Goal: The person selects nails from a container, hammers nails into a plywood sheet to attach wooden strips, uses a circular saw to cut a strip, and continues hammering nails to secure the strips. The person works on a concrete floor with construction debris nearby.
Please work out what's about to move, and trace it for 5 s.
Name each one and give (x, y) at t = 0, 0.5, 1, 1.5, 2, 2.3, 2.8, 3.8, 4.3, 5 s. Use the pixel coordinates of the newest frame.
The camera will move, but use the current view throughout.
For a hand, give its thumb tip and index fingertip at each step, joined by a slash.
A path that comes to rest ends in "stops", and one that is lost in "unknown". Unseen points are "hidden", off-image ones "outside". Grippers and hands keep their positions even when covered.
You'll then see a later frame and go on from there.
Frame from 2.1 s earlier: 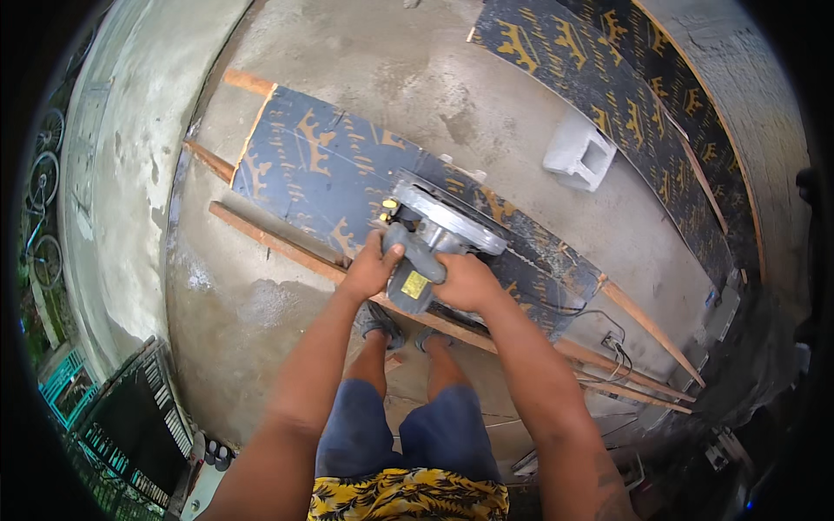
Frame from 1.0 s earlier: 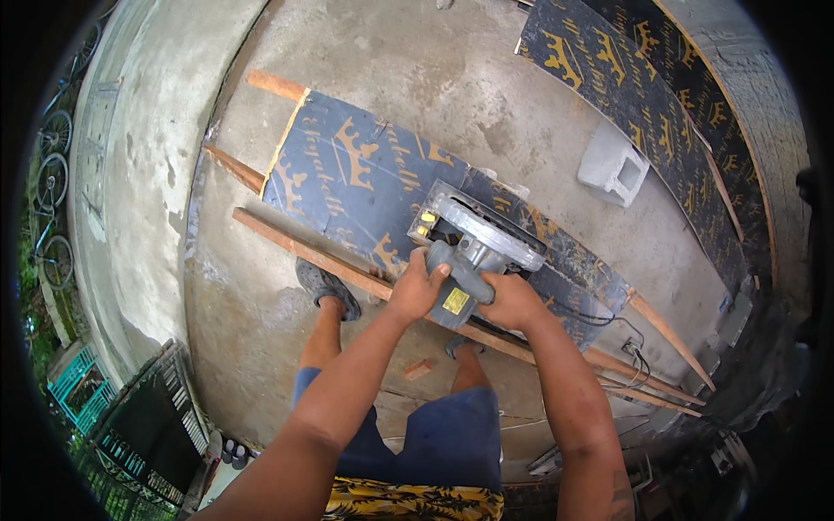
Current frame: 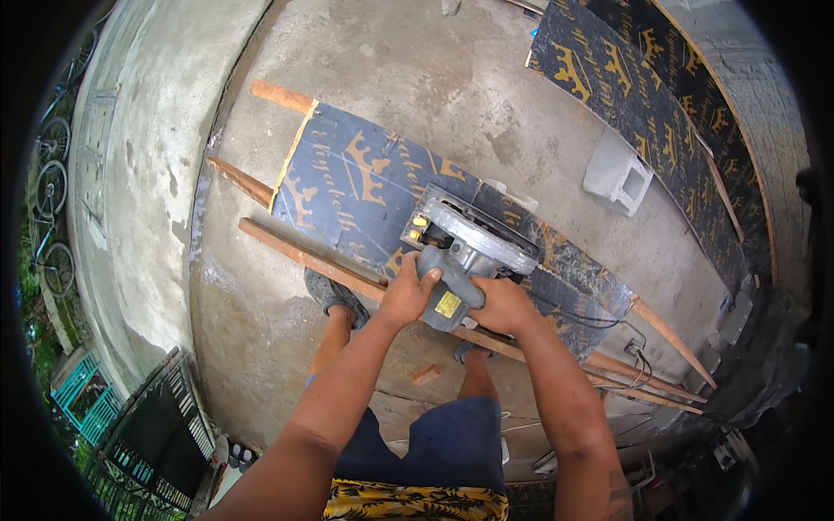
grey circular saw: (465, 251) (450, 244) (437, 237) (425, 232) (405, 221) (395, 212) (378, 203) (348, 186) (328, 177) (303, 164)
left hand: (439, 270)/(419, 255) (424, 261)/(405, 246) (411, 252)/(393, 238) (398, 244)/(381, 231) (379, 231)/(363, 221) (367, 224)/(352, 214) (353, 216)/(340, 208) (323, 198)/(315, 189) (307, 186)/(301, 183) (284, 174)/(281, 172)
right hand: (474, 310)/(470, 293) (458, 301)/(456, 286) (445, 295)/(445, 278) (432, 285)/(431, 270) (411, 272)/(411, 257) (399, 265)/(400, 248) (383, 255)/(385, 239) (352, 235)/(354, 220) (334, 220)/(338, 205) (299, 206)/(307, 193)

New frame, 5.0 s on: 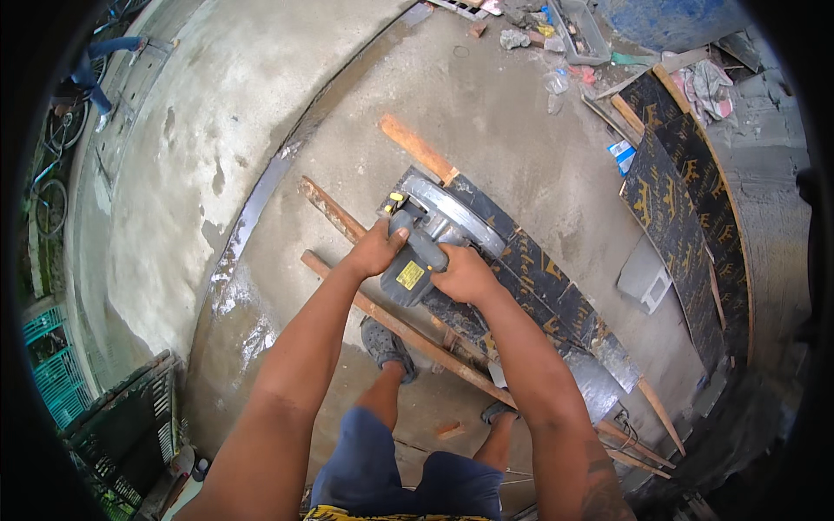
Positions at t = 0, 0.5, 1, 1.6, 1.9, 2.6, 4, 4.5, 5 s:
grey circular saw: (433, 232) (373, 203) (466, 391) (634, 470) (659, 471) (674, 511) (656, 455) (634, 419) (633, 415)
left hand: (406, 233)/(389, 224) (332, 220)/(326, 209) (426, 419)/(408, 384) (442, 479)/(425, 457) (474, 493)/(459, 473) (504, 472)/(486, 449) (552, 463)/(540, 453) (526, 510)/(500, 504) (515, 513)/(492, 505)
right hand: (434, 277)/(435, 263) (377, 262)/(374, 244) (468, 453)/(466, 425) (602, 508)/(614, 489) (630, 502)/(637, 491) outside (643, 476)/(646, 465) (624, 433)/(623, 424) (627, 427)/(623, 416)

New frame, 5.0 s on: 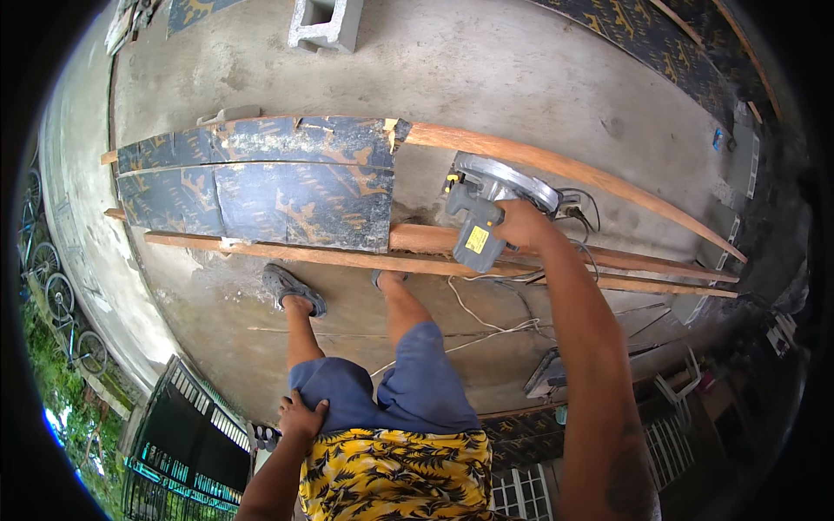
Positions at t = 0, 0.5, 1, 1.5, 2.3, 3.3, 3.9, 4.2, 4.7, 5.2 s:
grey circular saw: (495, 206) (598, 208) (519, 66) (492, 79) (482, 83) stops
left hand: (327, 405)/(291, 390) (322, 402)/(285, 386) (312, 406)/(286, 399) (332, 406)/(306, 402) (322, 384)/(295, 369) (234, 384)/(246, 379) (94, 267)/(106, 266) unknown
right hand: (499, 235)/(496, 214) (617, 274)/(627, 231) (516, 90)/(515, 67) (505, 113)/(505, 91) (431, 216)/(439, 193) (401, 334)/(427, 308) (199, 62)/(222, 54) (145, 33)/(164, 27) unknown

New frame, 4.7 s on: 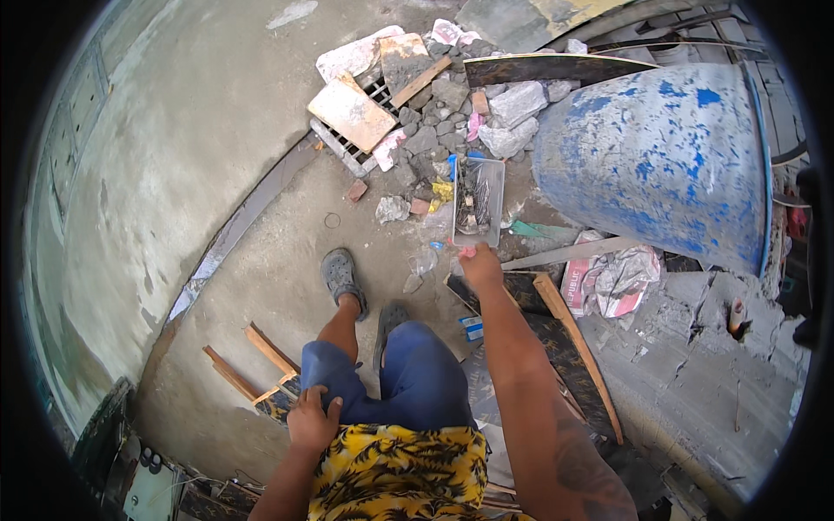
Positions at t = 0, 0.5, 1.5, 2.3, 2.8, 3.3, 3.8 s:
claw hammer: hidden hidden (334, 366) (281, 380) (294, 386) (291, 396) (312, 423)
narrow black plywood strip: (360, 383) (360, 383) (360, 383) (360, 383) (360, 383) (395, 391) (394, 389)
long wooden batten: (271, 349) (271, 349) (271, 349) (271, 349) (271, 349) (400, 503) (405, 502)
left hand: (336, 403)/(322, 392) (373, 383)/(357, 381) (382, 412)/(379, 409) (438, 443)/(446, 438) (361, 441)/(373, 437) (344, 400)/(360, 409) (344, 399)/(361, 406)
right hand: (460, 257)/(474, 246) (476, 158)/(469, 144) (338, 360)/(340, 346) (259, 371)/(266, 370) (279, 376)/(285, 372) (275, 399)/(289, 400) (317, 440)/(322, 437)

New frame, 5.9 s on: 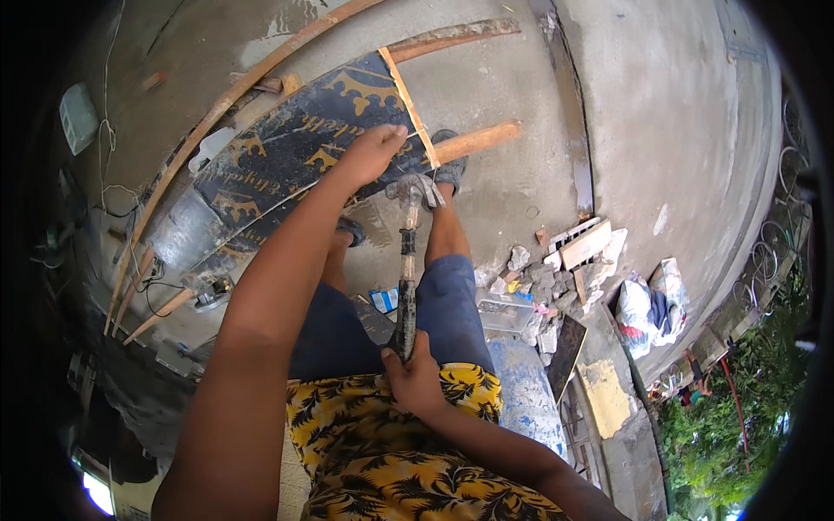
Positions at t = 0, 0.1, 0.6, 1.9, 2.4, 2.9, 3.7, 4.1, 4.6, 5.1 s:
claw hammer: (408, 260) (408, 263) (293, 291) (181, 324) (173, 341) (179, 321) (194, 338) (189, 363) (129, 313) (129, 282)
narrow black plywood strip: (280, 219) (280, 219) (280, 219) (280, 219) (248, 211) (257, 215) (265, 223) stops
long wooden batten: (179, 301) (179, 301) (179, 301) (179, 301) (188, 294) (192, 283) (201, 283) stops
left hand: (417, 136)/(398, 127) (403, 161)/(406, 167) (256, 251)/(260, 243) (303, 295)/(317, 285) (196, 276)/(214, 270) (208, 269)/(220, 266) (223, 277)/(228, 273) (212, 283)/(209, 276) (178, 257)/(182, 252) (172, 238)/(182, 240)
right hand: (387, 350)/(402, 340) (402, 355)/(418, 345) (346, 363)/(320, 320) (172, 338)/(170, 334) (171, 345)/(166, 345) (185, 354)/(179, 348) (216, 382)/(205, 380) (212, 392)/(199, 394) (122, 311)/(120, 303) (124, 284)/(123, 279)

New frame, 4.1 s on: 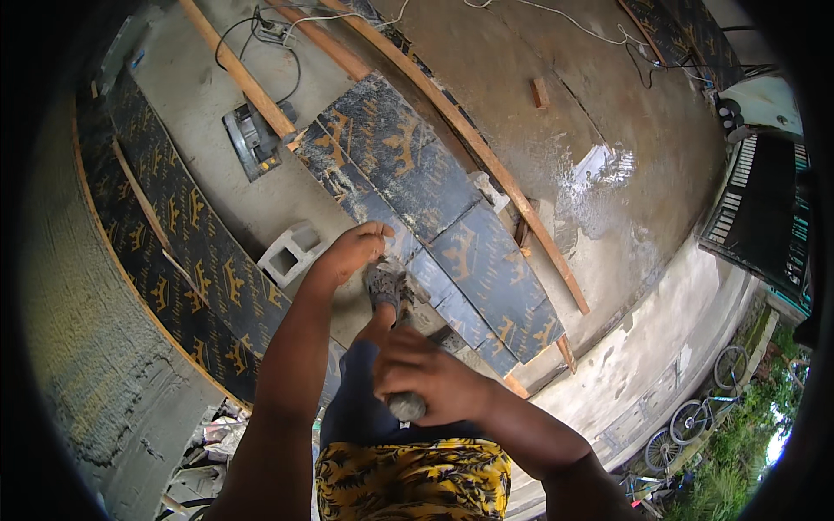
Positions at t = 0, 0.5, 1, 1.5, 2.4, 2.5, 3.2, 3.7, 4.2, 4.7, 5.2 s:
claw hammer: (397, 332) (415, 129) (361, 51) (359, 43) (357, 87) (386, 107) (531, 343) (584, 388) (590, 343) (579, 323) (575, 354)
wide black plywood sheet with gold print: (437, 202) (437, 202) (422, 201) (428, 212) (455, 212) (437, 217) (419, 235) (419, 235) (416, 239) (408, 227) (386, 234)
left hand: (380, 243)/(389, 237) (366, 141)/(368, 145) (363, 106)/(350, 115) (369, 103)/(355, 114) (365, 105)/(345, 110) (368, 96)/(345, 102) (470, 272)/(465, 278) (540, 320)/(535, 329) (533, 270)/(525, 260) (534, 272)/(523, 265) (527, 268)/(512, 260)
right hand: (397, 401)/(389, 390) (414, 99)/(427, 101) (345, 26)/(355, 28) (334, 24)/(346, 26) (332, 95)/(340, 72) (357, 140)/(363, 112) (509, 423)/(523, 401) (572, 392)/(581, 388) (594, 321)/(595, 319) (573, 327)/(577, 319) (562, 374)/(570, 358)

